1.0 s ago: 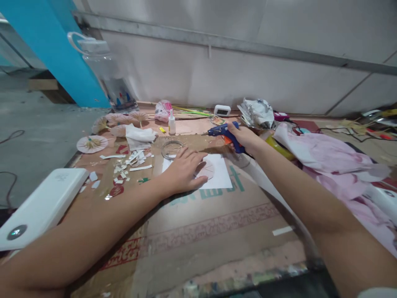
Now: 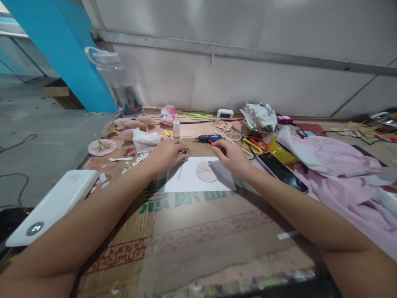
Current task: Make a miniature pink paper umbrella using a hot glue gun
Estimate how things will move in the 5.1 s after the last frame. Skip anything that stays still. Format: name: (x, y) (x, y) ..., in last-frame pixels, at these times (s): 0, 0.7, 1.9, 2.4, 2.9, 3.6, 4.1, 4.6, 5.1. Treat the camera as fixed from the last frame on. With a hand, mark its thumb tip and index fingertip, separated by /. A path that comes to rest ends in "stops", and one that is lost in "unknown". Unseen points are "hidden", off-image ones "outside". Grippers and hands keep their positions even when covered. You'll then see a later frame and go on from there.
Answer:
short thin rib stick: (180, 172) (179, 172) hidden (213, 165) (209, 169) stops
left hand: (187, 155)/(187, 153) (187, 155)/(184, 158) (208, 160)/(203, 165) (207, 178)/(204, 164) (203, 177)/(205, 164) stops
right hand: (214, 147)/(212, 149) (215, 150)/(213, 152) (205, 167)/(210, 159) (211, 157)/(215, 157) (208, 164)/(210, 166) stops

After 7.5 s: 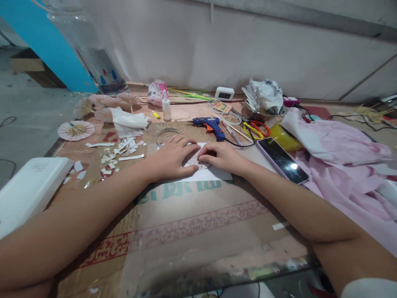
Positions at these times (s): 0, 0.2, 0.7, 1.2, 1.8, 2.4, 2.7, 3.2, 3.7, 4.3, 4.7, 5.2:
left hand: (198, 167)/(200, 151) (199, 166)/(201, 151) (199, 167)/(201, 152) (200, 168)/(201, 152) (199, 167)/(201, 152) (199, 167)/(201, 150) (198, 166)/(201, 154) (194, 163)/(202, 155) (193, 163)/(201, 158) (194, 164)/(200, 160) stops
right hand: (200, 158)/(199, 161) (200, 158)/(199, 161) (201, 157)/(201, 161) (200, 158)/(199, 161) (200, 156)/(200, 158) (205, 152)/(204, 162) (204, 153)/(207, 164) stops

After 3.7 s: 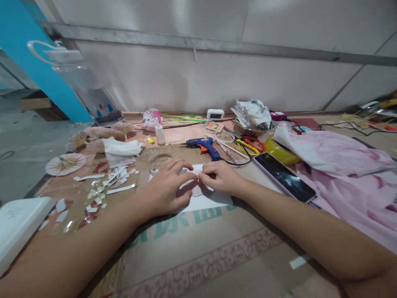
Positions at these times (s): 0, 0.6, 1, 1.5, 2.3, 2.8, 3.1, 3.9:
left hand: (188, 189)/(197, 182) (189, 190)/(195, 185) (189, 190)/(197, 189) (190, 189)/(198, 186) (189, 190)/(196, 181) (189, 190)/(197, 189) stops

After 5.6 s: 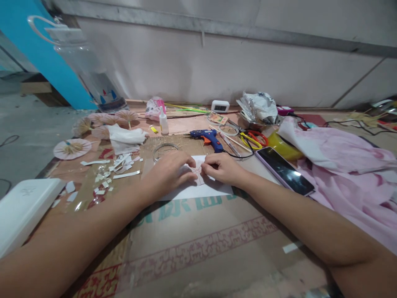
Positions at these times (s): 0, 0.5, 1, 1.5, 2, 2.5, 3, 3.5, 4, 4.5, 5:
left hand: (197, 172)/(192, 171) (192, 163)/(186, 170) (193, 177)/(197, 178) (195, 182)/(198, 185) (197, 182)/(199, 184) (195, 183)/(200, 184) (195, 183)/(200, 183) (196, 181)/(191, 180) (196, 172)/(196, 170) (197, 179)/(199, 177) (198, 179)/(198, 179)

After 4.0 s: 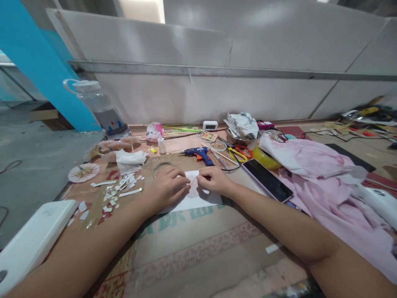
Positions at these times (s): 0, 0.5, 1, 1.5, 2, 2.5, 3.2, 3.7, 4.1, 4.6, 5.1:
blue hot glue gun: (199, 153) (199, 153) (199, 153) (199, 153) (199, 153) (199, 153) (197, 151) (219, 147) (220, 156) (216, 173) (215, 174)
left hand: (189, 187)/(189, 185) (190, 193)/(193, 190) (191, 192)/(192, 193) (183, 181)/(191, 178) (190, 189)/(183, 189) (181, 181)/(183, 179) (187, 188)/(189, 180) (186, 187)/(192, 181) (190, 194)/(190, 179) (182, 186)/(191, 179) (188, 190)/(192, 179)
right hand: (197, 179)/(202, 188) (196, 181)/(199, 190) (196, 181)/(200, 189) (196, 181)/(201, 189) (199, 171)/(200, 179) (208, 162)/(206, 161) (201, 159)/(203, 155) (215, 154)/(213, 157) (217, 158)/(216, 164) (212, 182)/(217, 181) (209, 184)/(209, 182)

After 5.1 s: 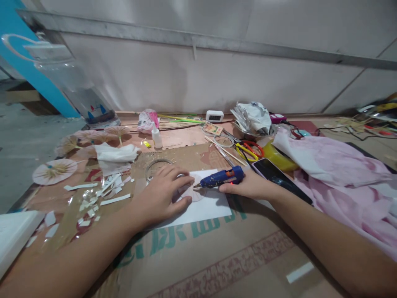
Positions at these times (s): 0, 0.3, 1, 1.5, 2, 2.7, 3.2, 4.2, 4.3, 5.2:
blue hot glue gun: (223, 178) (222, 179) (221, 182) (220, 184) (220, 187) (221, 186) (221, 186) (223, 191) (223, 192) (223, 195)
right hand: (217, 192)/(216, 187) (215, 193)/(216, 190) (214, 195)/(219, 191) (213, 198)/(217, 193) (213, 200)/(220, 196) (214, 202)/(219, 196) (214, 203)/(216, 196) (217, 209)/(217, 201) (217, 209)/(218, 201) (218, 211)/(228, 204)

